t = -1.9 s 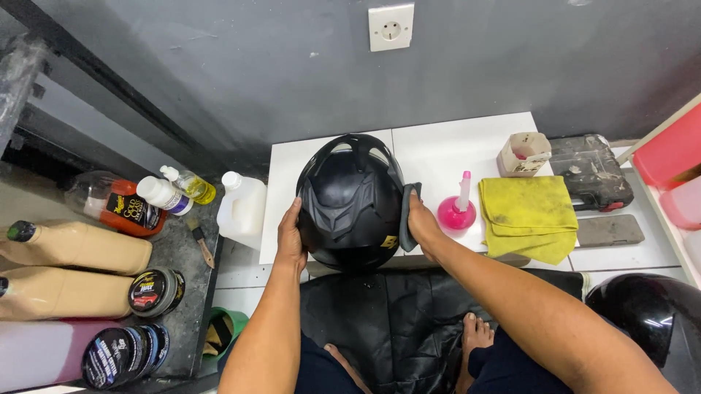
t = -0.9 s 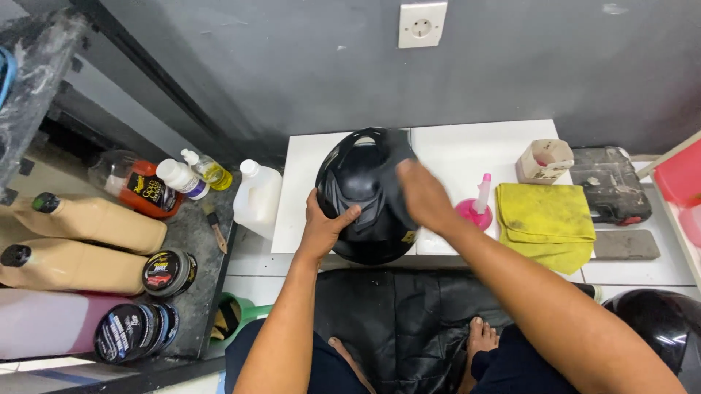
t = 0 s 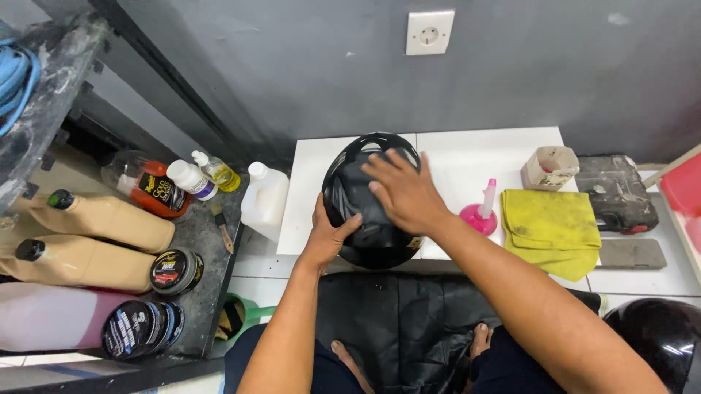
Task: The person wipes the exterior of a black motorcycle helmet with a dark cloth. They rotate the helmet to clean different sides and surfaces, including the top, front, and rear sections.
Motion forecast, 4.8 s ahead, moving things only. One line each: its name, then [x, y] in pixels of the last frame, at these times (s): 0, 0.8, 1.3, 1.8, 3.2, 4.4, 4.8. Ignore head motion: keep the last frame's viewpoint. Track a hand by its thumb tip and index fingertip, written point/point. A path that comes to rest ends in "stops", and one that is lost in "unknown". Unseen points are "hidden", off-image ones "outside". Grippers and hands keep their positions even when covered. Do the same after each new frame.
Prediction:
dark gray cloth: [372, 197] [397, 188] [377, 202] [377, 181] [410, 199] [426, 215] [422, 230]
left hand: [361, 213]/[320, 196] [364, 212]/[321, 194] [364, 213]/[321, 195] [369, 214]/[325, 185] [384, 202]/[331, 171] [399, 199]/[342, 161] [363, 219]/[335, 169]
right hand: [371, 185]/[362, 170] [402, 185]/[395, 178] [371, 216]/[370, 212] [385, 178]/[373, 161] [397, 211]/[427, 189] [438, 206]/[439, 194] [434, 227]/[441, 215]

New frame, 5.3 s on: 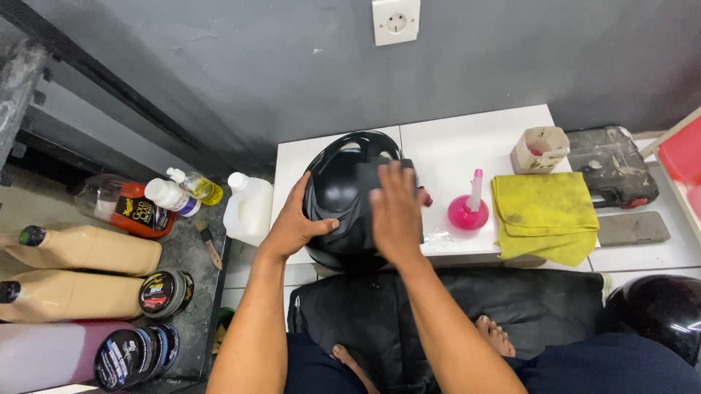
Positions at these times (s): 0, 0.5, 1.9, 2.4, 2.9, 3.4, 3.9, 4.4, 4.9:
black motorcycle helmet with yellow sticker: [355, 201] [354, 202] [352, 191] stops
dark gray cloth: [378, 186] [384, 162] [382, 205] [379, 208] [388, 195] [391, 197] [389, 195] [383, 184] [378, 204]
left hand: [340, 224]/[308, 173] [339, 232]/[305, 176] [355, 195]/[299, 173] [356, 198]/[301, 174] [356, 197]/[301, 174] [358, 197]/[302, 173] [357, 194]/[300, 172] [349, 199]/[299, 176] [354, 196]/[300, 174]
right hand: [376, 193]/[381, 168] [384, 138]/[376, 130] [367, 218]/[372, 190] [374, 225]/[385, 196] [398, 185]/[403, 169] [382, 181]/[389, 176] [379, 178]/[387, 171] [354, 190]/[340, 178] [387, 193]/[383, 178]

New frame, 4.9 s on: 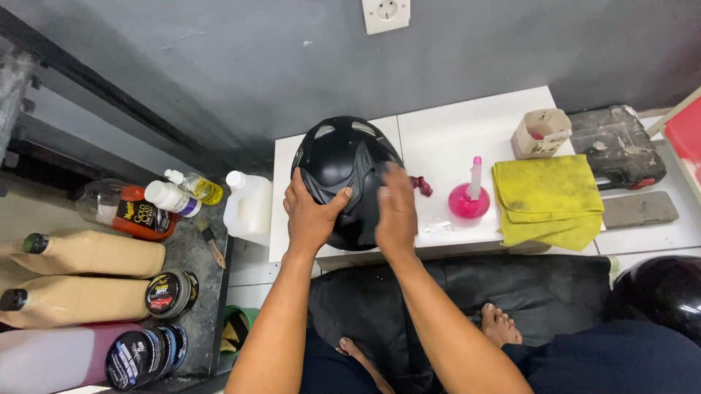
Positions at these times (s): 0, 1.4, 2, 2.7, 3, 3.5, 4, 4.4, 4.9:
black motorcycle helmet with yellow sticker: [349, 183] [348, 182] [342, 177] [337, 165] [342, 172] [347, 177] [342, 176] [351, 170] [347, 177]
dark gray cloth: [376, 197] [394, 231] [409, 224] [388, 167] [390, 176] [385, 182] [382, 170] [347, 195] [390, 182]
left hand: [351, 191]/[296, 170] [349, 181]/[293, 164] [312, 161]/[295, 152] [296, 148]/[286, 158] [304, 153]/[293, 165] [300, 158]/[297, 160] stops
right hand: [385, 186]/[381, 171] [398, 199]/[391, 205] [431, 209]/[438, 206] [384, 151]/[395, 142] [384, 156]/[398, 148] [362, 169]/[375, 148] [392, 149]/[391, 134] [319, 215]/[303, 197] [396, 173]/[401, 151]

